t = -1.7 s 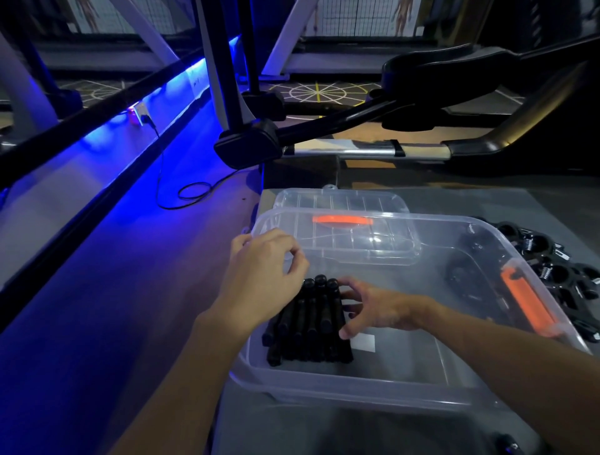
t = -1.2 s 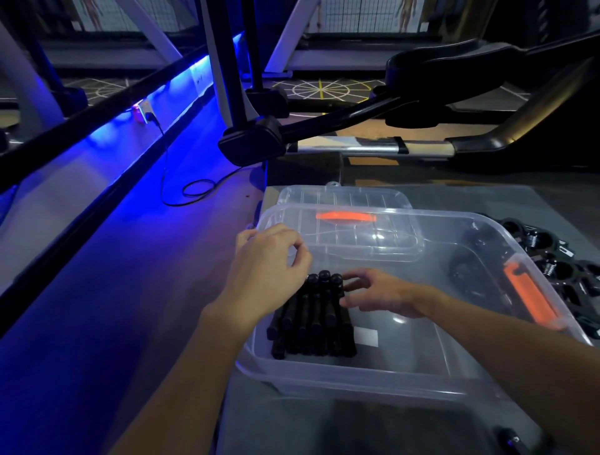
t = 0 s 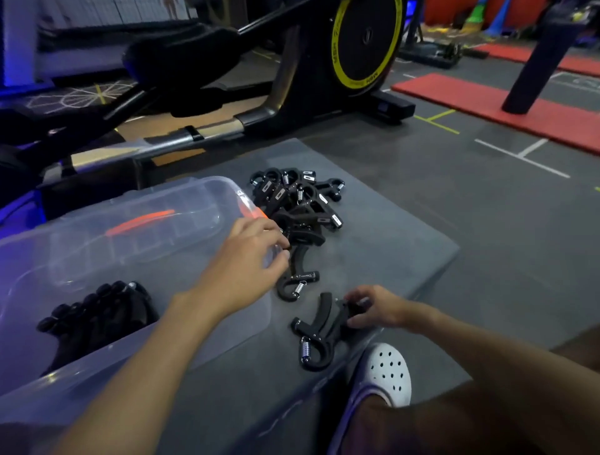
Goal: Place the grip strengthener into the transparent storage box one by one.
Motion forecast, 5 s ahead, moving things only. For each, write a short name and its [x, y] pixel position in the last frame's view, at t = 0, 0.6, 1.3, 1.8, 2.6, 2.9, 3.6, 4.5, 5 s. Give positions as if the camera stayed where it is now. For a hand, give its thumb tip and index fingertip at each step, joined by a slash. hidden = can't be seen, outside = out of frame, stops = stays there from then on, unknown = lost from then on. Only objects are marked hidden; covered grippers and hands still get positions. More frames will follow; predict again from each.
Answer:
black grip strengthener: [323, 333] [320, 330] [324, 192] [228, 209] [127, 264] [119, 277] [151, 306] [153, 310] [149, 303]
left hand: [285, 251]/[287, 248] [285, 250]/[288, 247] [267, 196]/[269, 200] [185, 188]/[181, 189] [78, 236]/[54, 211] [36, 243]/[28, 230] [11, 281]/[23, 281] [6, 284]/[21, 285] [45, 262]/[65, 261]
right hand: [349, 326]/[346, 302] [353, 327]/[351, 305] [353, 198]/[368, 170] [243, 224]/[246, 189] [81, 308]/[65, 216] [84, 310]/[62, 241] [140, 318]/[124, 286] [153, 331]/[128, 291] [133, 290]/[132, 257]

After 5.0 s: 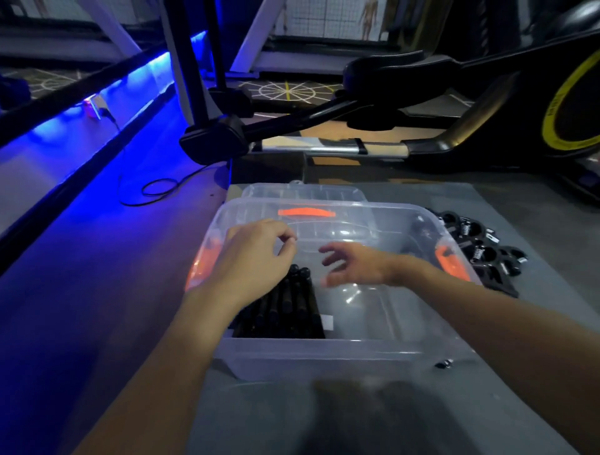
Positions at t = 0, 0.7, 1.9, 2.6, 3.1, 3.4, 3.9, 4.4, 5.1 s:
black grip strengthener: [444, 363] [461, 340] [458, 344] [468, 359] [565, 293] [575, 236] [434, 239] [326, 284] [326, 304]
left hand: [292, 237]/[299, 240] [498, 314]/[502, 302] [491, 315]/[503, 303] [491, 312]/[501, 304] [498, 297]/[509, 276] [524, 251]/[535, 209] [414, 226]/[416, 207] [322, 265]/[322, 258] [319, 284]/[314, 277]
right hand: [319, 284]/[317, 250] [484, 364]/[487, 355] [463, 380]/[477, 337] [464, 381]/[480, 354] [548, 313]/[568, 324] [554, 266]/[560, 260] [428, 245]/[418, 252] [419, 273]/[414, 240] [421, 277]/[412, 245]

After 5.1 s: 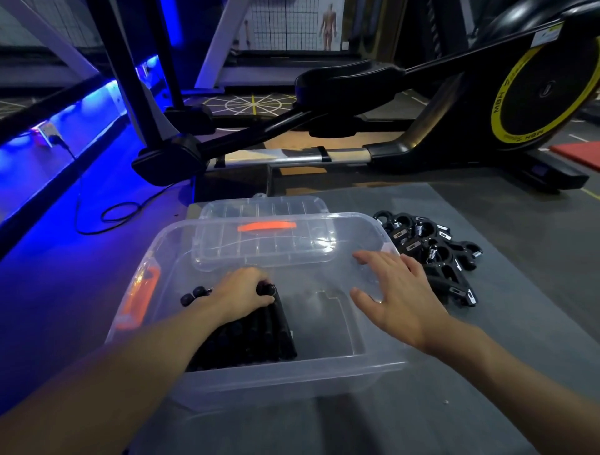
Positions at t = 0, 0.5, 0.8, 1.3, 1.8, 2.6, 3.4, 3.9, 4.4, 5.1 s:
black grip strengthener: [434, 299] [434, 299] [434, 299] [420, 300] [433, 291] [432, 188] [301, 292] [289, 316] [292, 321] [295, 298]
left hand: [273, 301]/[269, 294] [312, 268]/[311, 262] [424, 271]/[411, 250] [436, 295]/[419, 260] [427, 294]/[417, 264] [412, 195]/[413, 167] [294, 268]/[292, 261] [282, 292]/[281, 285] [285, 296]/[280, 292] [413, 258]/[404, 238]
right hand: [355, 288]/[351, 254] [362, 276]/[362, 246] [443, 280]/[447, 273] [419, 310]/[440, 280] [438, 307]/[458, 277] [417, 213]/[424, 220] [349, 276]/[349, 252] [348, 278]/[347, 255] [351, 280]/[347, 256] [421, 244]/[431, 227]

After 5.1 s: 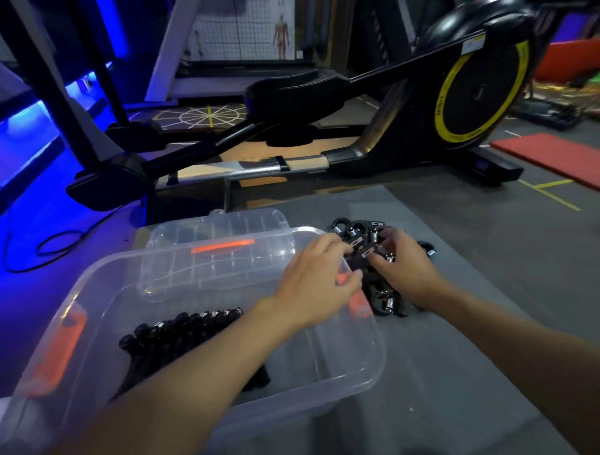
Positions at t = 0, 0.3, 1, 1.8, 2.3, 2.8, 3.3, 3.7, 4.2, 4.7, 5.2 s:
black grip strengthener: [361, 258] [361, 260] [366, 268] [352, 209] [276, 242] [251, 325] [260, 343] [271, 356] stops
black grip strengthener: [351, 244] [351, 244] [351, 244] [351, 244] [351, 244] [351, 244] [351, 244] [351, 244] [351, 244] [361, 260] [369, 255]
left hand: [359, 272]/[351, 252] [361, 284]/[349, 254] [364, 285]/[353, 255] [343, 249]/[324, 207] [257, 226]/[248, 211] [251, 301]/[244, 291] [253, 317]/[246, 309] [259, 306]/[254, 294] [356, 274]/[340, 255] stops
right hand: [370, 254]/[379, 235] [373, 261]/[380, 237] [382, 266]/[379, 251] [393, 203]/[409, 185] [321, 241]/[324, 253] [305, 288]/[307, 265] [304, 288]/[308, 269] [310, 279]/[310, 265] [377, 267]/[386, 253] [374, 283]/[373, 275] [384, 272]/[388, 263]

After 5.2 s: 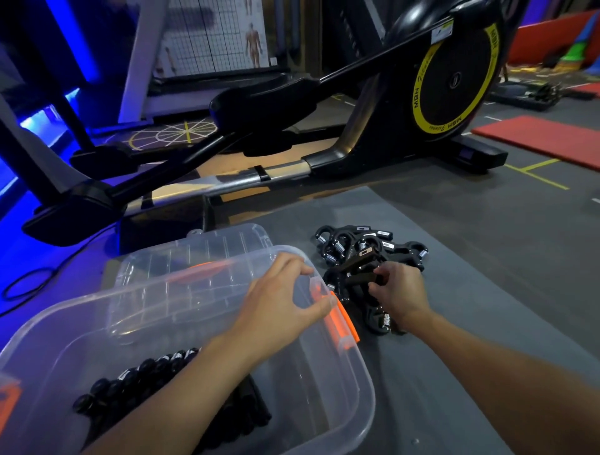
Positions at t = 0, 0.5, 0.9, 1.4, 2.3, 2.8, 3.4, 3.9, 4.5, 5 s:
black grip strengthener: [351, 270] [345, 221] [265, 267] [235, 355] [251, 384] [250, 371] stops
black grip strengthener: hidden hidden hidden [361, 238] [361, 238] [361, 238] [348, 236] [360, 249] [388, 291] [398, 298]
left hand: [337, 299]/[320, 275] [327, 264]/[305, 239] [263, 259]/[242, 251] [231, 308]/[219, 307] [245, 346]/[233, 335] [328, 241]/[319, 236] [332, 243]/[322, 220] [327, 244]/[324, 227] [376, 280]/[363, 273] [365, 292]/[357, 298]
right hand: [372, 284]/[375, 273] [382, 239]/[390, 237] [313, 287]/[318, 291] [302, 344]/[304, 312] [306, 341]/[299, 306] [347, 250]/[354, 248] [323, 232]/[334, 218] [338, 258]/[344, 246] [364, 295]/[370, 279] [423, 371]/[436, 333]

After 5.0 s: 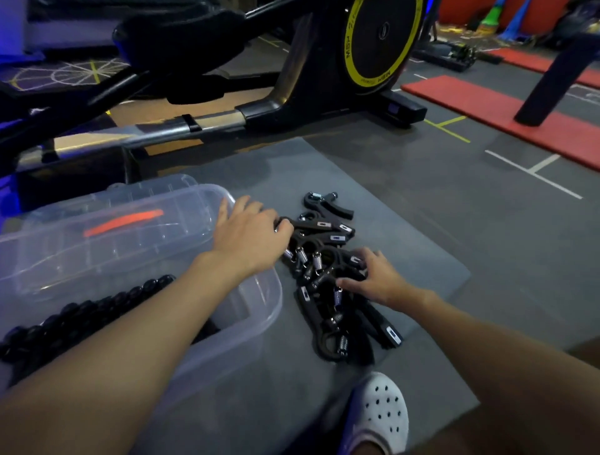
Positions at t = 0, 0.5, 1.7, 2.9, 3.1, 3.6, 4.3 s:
black grip strengthener: [366, 314] [347, 315] [125, 271] [186, 301] [186, 301] [161, 299] [161, 299]
left hand: [282, 218]/[278, 228] [282, 245]/[285, 249] [142, 229]/[136, 208] [181, 280]/[177, 275] [178, 275]/[175, 264] [279, 253]/[257, 216] [277, 255]/[258, 215]
right hand: [336, 283]/[349, 255] [342, 334]/[354, 292] [173, 218]/[187, 197] [185, 245]/[187, 230] [206, 223]/[200, 214] [331, 270]/[340, 251] [328, 292]/[346, 265]

